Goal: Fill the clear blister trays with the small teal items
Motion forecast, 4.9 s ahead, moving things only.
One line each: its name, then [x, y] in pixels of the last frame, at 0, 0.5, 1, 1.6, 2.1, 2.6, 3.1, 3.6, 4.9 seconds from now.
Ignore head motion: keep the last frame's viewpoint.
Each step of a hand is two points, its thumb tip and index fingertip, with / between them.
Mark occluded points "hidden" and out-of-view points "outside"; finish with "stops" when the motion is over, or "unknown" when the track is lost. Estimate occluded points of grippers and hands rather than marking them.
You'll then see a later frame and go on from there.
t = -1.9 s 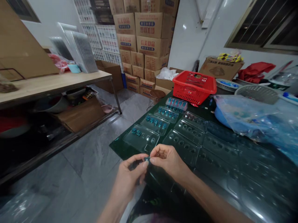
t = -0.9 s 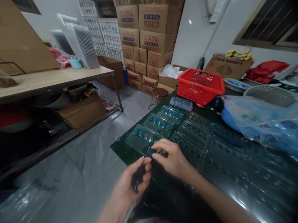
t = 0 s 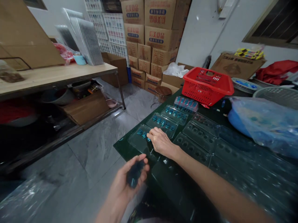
handful of small teal items: [135, 173] [141, 175] [150, 184] [146, 191] [144, 185] [138, 179] [137, 176] [139, 173] [150, 192]
small teal item: hidden hidden [156, 168] [155, 169] [155, 164] [160, 142] [154, 141] stops
left hand: [138, 159]/[144, 156] [143, 158]/[151, 153] [154, 166]/[157, 164] [156, 171]/[153, 175] [151, 163]/[152, 164] [144, 159]/[148, 158] [141, 160]/[146, 158] [140, 156]/[148, 152] [156, 168]/[158, 171]
right hand: [153, 139]/[150, 141] [153, 166]/[156, 166] [162, 166]/[162, 170] [161, 171]/[160, 175] [162, 170]/[156, 163] [160, 145]/[158, 140] [157, 141]/[155, 145] [154, 169]/[152, 170] [162, 171]/[160, 175]

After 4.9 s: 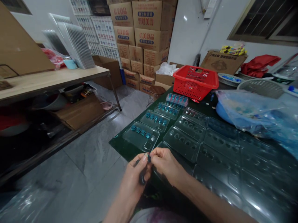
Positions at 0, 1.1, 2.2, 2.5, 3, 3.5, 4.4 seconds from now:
handful of small teal items: [142, 177] [143, 169] [137, 164] [138, 161] [152, 167] [153, 177] [157, 177]
small teal item: [149, 158] [150, 153] [152, 137] stops
small teal item: hidden hidden hidden hidden hidden [164, 158] [179, 174]
left hand: [147, 157]/[150, 159] [147, 150]/[153, 154] [140, 148]/[146, 147] [138, 146]/[145, 145] [152, 149]/[155, 151] [158, 159]/[158, 162] [172, 174]/[170, 167]
right hand: [152, 158]/[151, 162] [156, 154]/[151, 152] [152, 137]/[154, 139] [154, 143]/[152, 136] [155, 159]/[154, 157] [163, 162]/[164, 162] [175, 177]/[176, 169]

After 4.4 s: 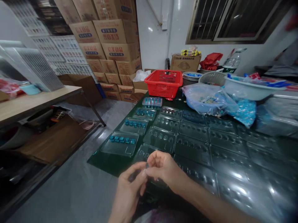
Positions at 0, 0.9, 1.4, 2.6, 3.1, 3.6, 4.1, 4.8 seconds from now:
handful of small teal items: [135, 178] [142, 187] [148, 177] [153, 144] [149, 137] [153, 132] [155, 133] [157, 130]
small teal item: [147, 167] [154, 167] [158, 159] [164, 107] stops
small teal item: hidden hidden hidden hidden hidden [153, 126] [161, 123] [168, 106]
left hand: [147, 171]/[147, 165] [151, 168]/[152, 162] [157, 160]/[153, 164] [153, 130]/[159, 134] [149, 124]/[155, 127] [151, 118]/[160, 123] [160, 121]/[161, 125] [160, 120]/[161, 123]
right hand: [146, 172]/[149, 164] [154, 171]/[158, 169] [160, 161]/[162, 163] [164, 106]/[165, 107] [162, 107]/[163, 106] [157, 128]/[153, 125] [165, 124]/[163, 124] [169, 108]/[168, 107]

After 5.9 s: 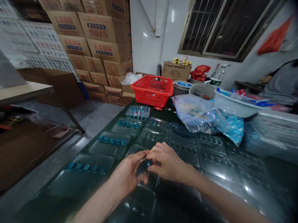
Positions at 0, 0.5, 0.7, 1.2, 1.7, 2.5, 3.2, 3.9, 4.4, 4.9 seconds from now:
handful of small teal items: [142, 168] [142, 161] [141, 159] [141, 153] [134, 157] [144, 160] [139, 159] [139, 158] [141, 154] [143, 162]
small teal item: [148, 163] [150, 154] [150, 150] [158, 123] stops
small teal item: hidden hidden hidden hidden hidden [151, 151] [163, 124] stops
small teal item: hidden hidden hidden hidden hidden hidden hidden hidden [147, 142] [149, 150]
left hand: [147, 154]/[152, 152] [147, 154]/[148, 155] [149, 153]/[149, 153] [146, 139]/[149, 140] [138, 143]/[143, 145] [143, 147]/[148, 149] [142, 151]/[145, 150] [142, 150]/[145, 149] [146, 142]/[149, 143] [148, 148]/[151, 152]
right hand: [151, 166]/[150, 164] [152, 157]/[149, 155] [152, 153]/[149, 152] [159, 125]/[158, 124] [158, 123]/[159, 122] [153, 155]/[149, 150] [162, 122]/[164, 122] [164, 128]/[163, 126] [149, 146]/[146, 141] [151, 153]/[146, 150]

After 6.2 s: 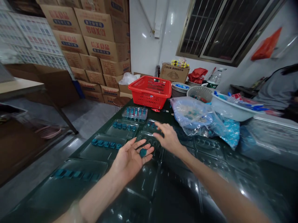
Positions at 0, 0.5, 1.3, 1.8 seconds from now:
small teal item: [143, 152] [155, 164] [158, 147] [167, 127]
left hand: [138, 138]/[145, 140] [152, 144]/[159, 149] [156, 146]/[157, 149] [150, 144]/[153, 146]
right hand: [155, 135]/[155, 125] [156, 171]/[153, 162] [161, 152]/[158, 146] [167, 127]/[167, 126]

